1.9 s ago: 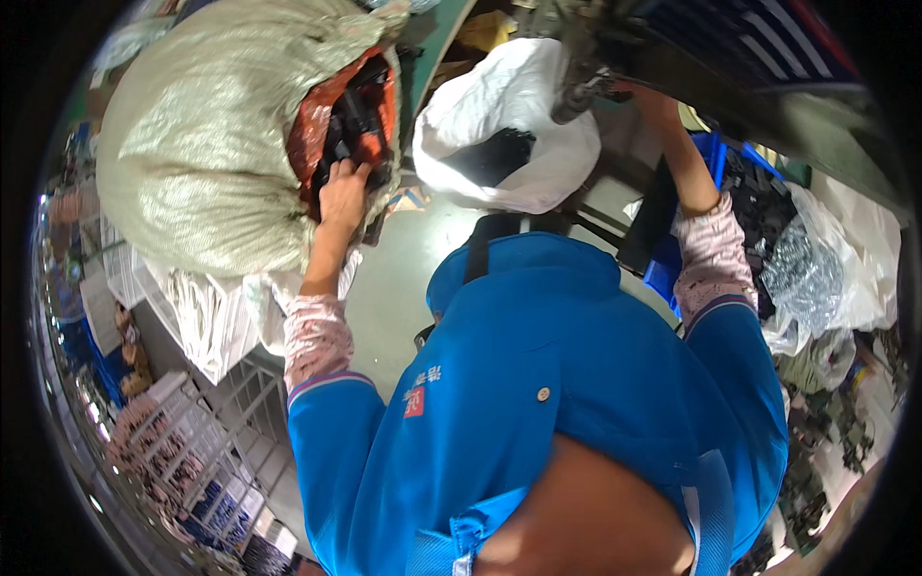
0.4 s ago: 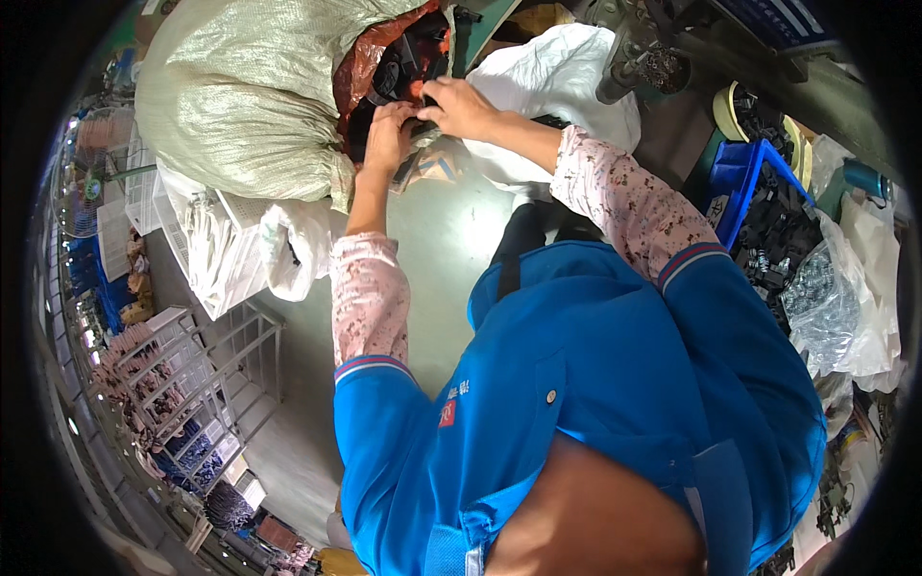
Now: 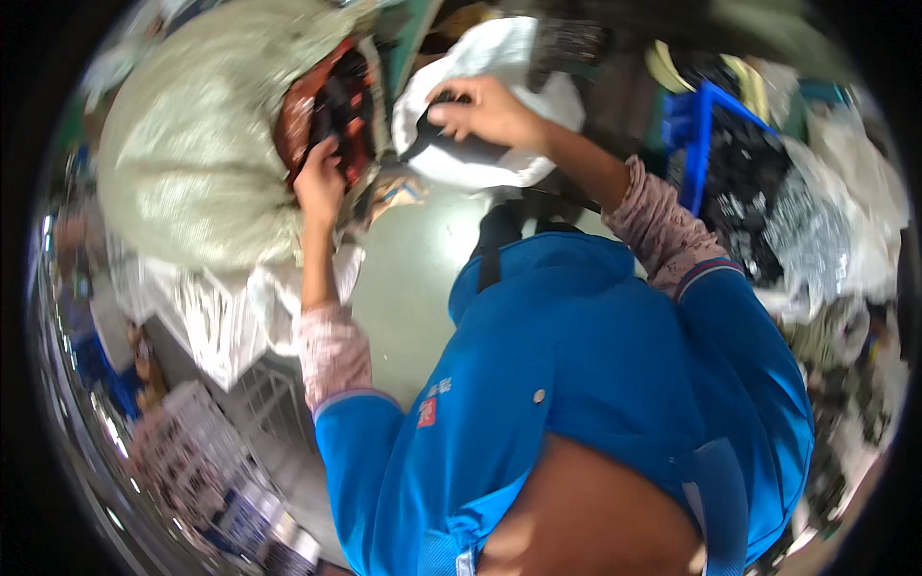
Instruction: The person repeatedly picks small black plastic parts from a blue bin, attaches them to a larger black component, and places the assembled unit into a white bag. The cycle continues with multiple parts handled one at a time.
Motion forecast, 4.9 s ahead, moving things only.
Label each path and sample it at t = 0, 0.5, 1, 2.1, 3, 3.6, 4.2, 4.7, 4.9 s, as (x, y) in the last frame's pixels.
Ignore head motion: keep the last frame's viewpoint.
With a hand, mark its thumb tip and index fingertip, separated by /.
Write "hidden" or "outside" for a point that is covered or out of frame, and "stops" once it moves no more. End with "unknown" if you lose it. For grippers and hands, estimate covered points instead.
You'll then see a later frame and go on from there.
curved black plastic handle: (320, 130) (581, 156) (664, 176) (644, 157) (518, 146) (513, 139) (545, 172) (567, 169) (575, 166)
small black plastic block: hidden hidden (714, 224) (691, 183) (573, 129) (572, 130) (588, 98) (593, 109) (600, 108)
left hand: (340, 164)/(338, 139) (600, 187)/(597, 181) (689, 197)/(683, 185) (672, 166)/(672, 164) (557, 150)/(554, 145) (550, 147)/(540, 134) (569, 170)/(559, 134) (584, 168)/(579, 134) (593, 165)/(589, 134)
right hand: (428, 118)/(425, 109) (688, 210)/(691, 192) (701, 223)/(712, 209) (710, 202)/(715, 188) (574, 165)/(585, 112) (593, 138)/(577, 115) (615, 93)/(601, 84) (611, 102)/(599, 92) (616, 101)/(604, 91)

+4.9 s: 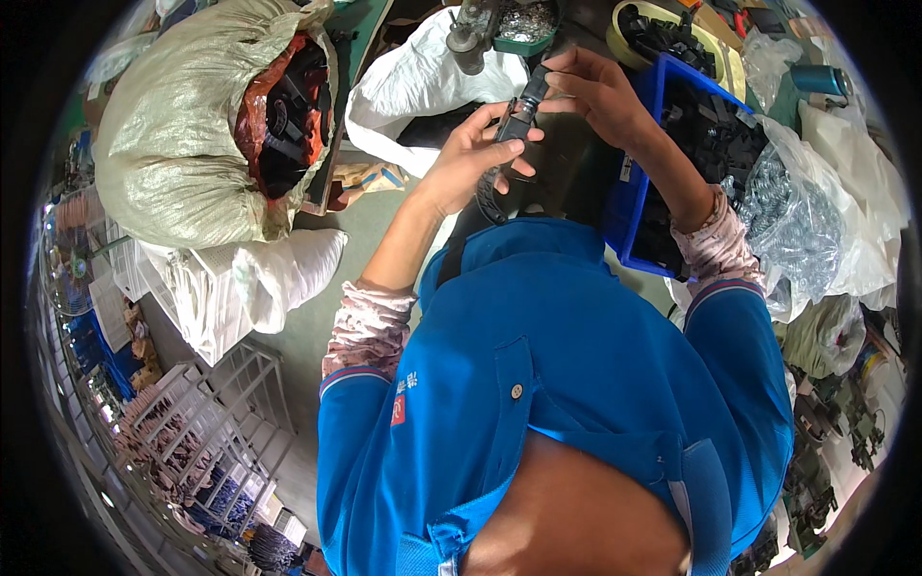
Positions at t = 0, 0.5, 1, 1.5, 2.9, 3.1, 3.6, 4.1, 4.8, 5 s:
curved black plastic handle: (504, 144) (521, 140) (524, 139) (535, 117) (475, 79) (460, 84) (446, 37) (457, 39) (435, 36) (454, 33)
small black plastic block: (537, 85) (555, 85) (548, 103) (561, 106) hidden hidden hidden hidden hidden hidden
black plastic end bracket: hidden hidden hidden hidden (528, 64) (516, 62) (492, 35) (501, 31) (483, 30) (495, 22)
left hand: (521, 142)/(524, 112) (539, 138)/(539, 109) (542, 139)/(537, 113) (554, 126)/(527, 116) (483, 97)/(457, 101) (463, 100)/(441, 100) (436, 53)/(436, 32) (447, 50)/(431, 36) (435, 53)/(429, 37) (442, 60)/(437, 40)
right hand: (553, 77)/(544, 68) (574, 75)/(567, 70) (562, 98)/(555, 89) (585, 123)/(571, 105) (556, 68)/(547, 44) (513, 73)/(507, 52) (490, 52)/(489, 28) (499, 47)/(500, 28) (540, 39)/(539, 20) (549, 36)/(550, 24)

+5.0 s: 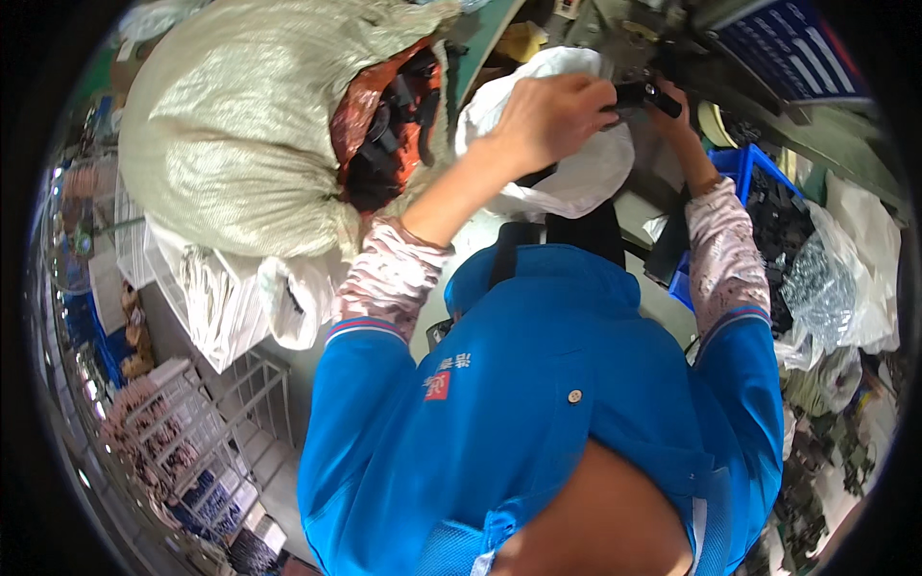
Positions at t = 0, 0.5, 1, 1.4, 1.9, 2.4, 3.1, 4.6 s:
curved black plastic handle: hidden hidden (398, 82) (470, 149) (659, 202) (710, 231) (719, 218) (723, 238)
small black plastic block: hidden hidden hidden hidden (734, 238) (724, 258) hidden hidden
left hand: (604, 118)/(604, 96) (424, 90)/(380, 81) (411, 90)/(393, 80) (467, 154)/(473, 136) (662, 225)/(665, 185) (719, 254)/(724, 241) (733, 243)/(731, 233) (747, 239)/(739, 242)
right hand: (643, 95)/(643, 83) (659, 84)/(659, 79) (643, 86)/(634, 78) (624, 95)/(622, 87) (726, 239)/(737, 227) (729, 271)/(731, 255) (754, 256)/(760, 259) (763, 268)/(769, 257)

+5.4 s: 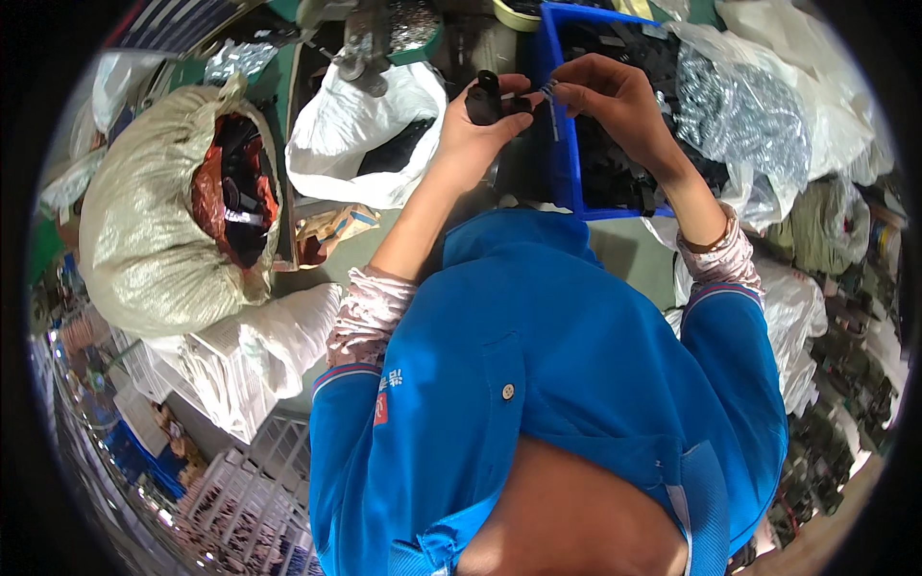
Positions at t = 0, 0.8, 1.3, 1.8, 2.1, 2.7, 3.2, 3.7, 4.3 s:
curved black plastic handle: (486, 105) (349, 156) (363, 147) (377, 164) (400, 185) (426, 175) (443, 143) (445, 108) (413, 142)
small black plastic block: (520, 105) (391, 125) (412, 112) (429, 89) (430, 83) (433, 121) (453, 110) (461, 83) hidden
small metal spring: (549, 89) (377, 118) (397, 118) (415, 95) (424, 99) hidden hidden hidden hidden
left hand: (527, 118)/(527, 85) (382, 121)/(370, 110) (390, 126)/(389, 126) (365, 135)/(379, 127) (404, 156)/(399, 139) (430, 164)/(430, 135) (451, 141)/(443, 120) (467, 112)/(444, 113) (422, 134)/(407, 157)
right hand: (562, 92)/(551, 78) (422, 120)/(411, 107) (432, 108)/(421, 96) (450, 77)/(440, 74) (445, 61)/(426, 64) (435, 102)/(432, 100) (463, 96)/(460, 93) (497, 93)/(475, 84) outside

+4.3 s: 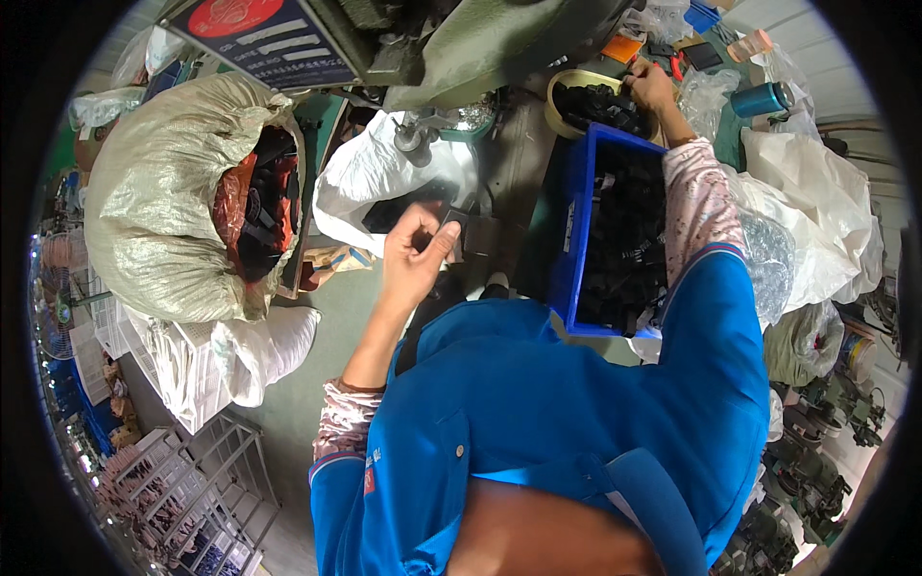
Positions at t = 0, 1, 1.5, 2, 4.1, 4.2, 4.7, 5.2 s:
curved black plastic handle: (447, 230) (413, 176) (400, 130) (402, 132) hidden hidden hidden hidden
curved black plastic handle: hidden hidden hidden hidden (264, 198) (303, 211) (532, 218) (556, 220)
black plastic end bracket: (628, 86) (462, 162) (439, 124) (453, 119) hidden hidden hidden hidden
left hand: (457, 226)/(438, 242) (412, 198)/(396, 194) (387, 150)/(394, 120) (389, 153)/(384, 136) (283, 199)/(270, 196) (321, 195)/(310, 192) (559, 233)/(560, 225) (580, 240)/(581, 236)
right hand: (621, 75)/(633, 74) (454, 167)/(449, 151) (437, 134)/(432, 116) (445, 130)/(446, 117) (397, 111)/(402, 115) (395, 111)/(396, 118) (601, 244)/(612, 241) (639, 252)/(646, 238)

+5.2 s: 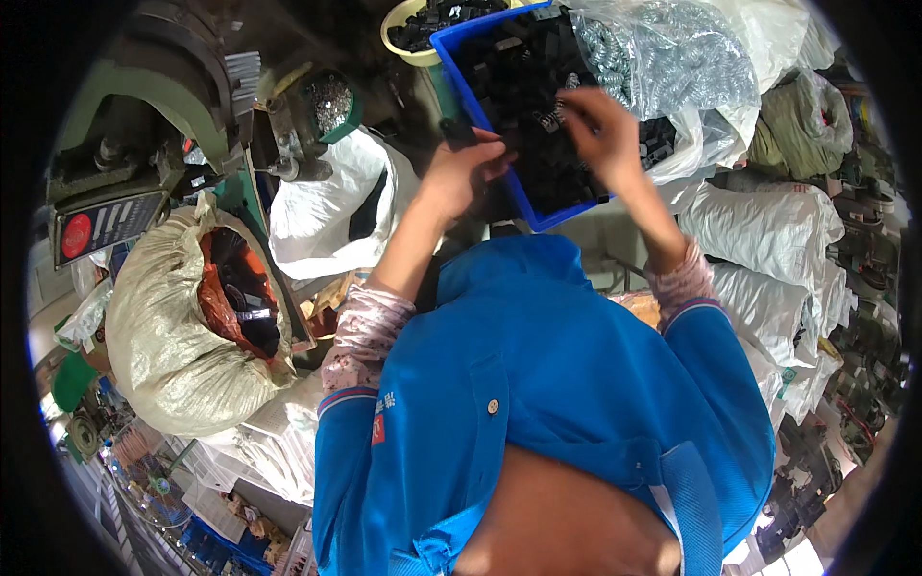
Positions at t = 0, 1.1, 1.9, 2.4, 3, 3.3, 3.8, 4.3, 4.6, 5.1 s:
curved black plastic handle: (462, 141) (456, 206) (447, 311) (439, 191) (481, 129) (474, 129) (470, 120) (437, 152) (372, 185) (339, 232)
small black plastic block: hidden hidden hidden (499, 191) (519, 152) (498, 145) (506, 133) (472, 144) (408, 161) (376, 188)
small metal spring: (559, 111) (526, 169) (542, 206) (499, 180) (537, 134) (513, 120) hidden hidden hidden hidden
left hand: (497, 144)/(497, 138) (482, 218)/(487, 202) (467, 320)/(464, 308) (489, 186)/(482, 175) (525, 129)/(524, 131) (512, 110)/(507, 119) (503, 128)/(508, 111) (477, 157)/(469, 135) (414, 168)/(390, 145) (360, 209)/(355, 205)
right hand: (559, 117)/(556, 100) (541, 160)/(534, 158) (553, 205)/(544, 191) (507, 169)/(502, 167) (539, 87)/(536, 99) (565, 70)/(565, 61) (561, 104)/(551, 94) (488, 134)/(478, 127) (426, 133)/(407, 119) (393, 175)/(384, 172)

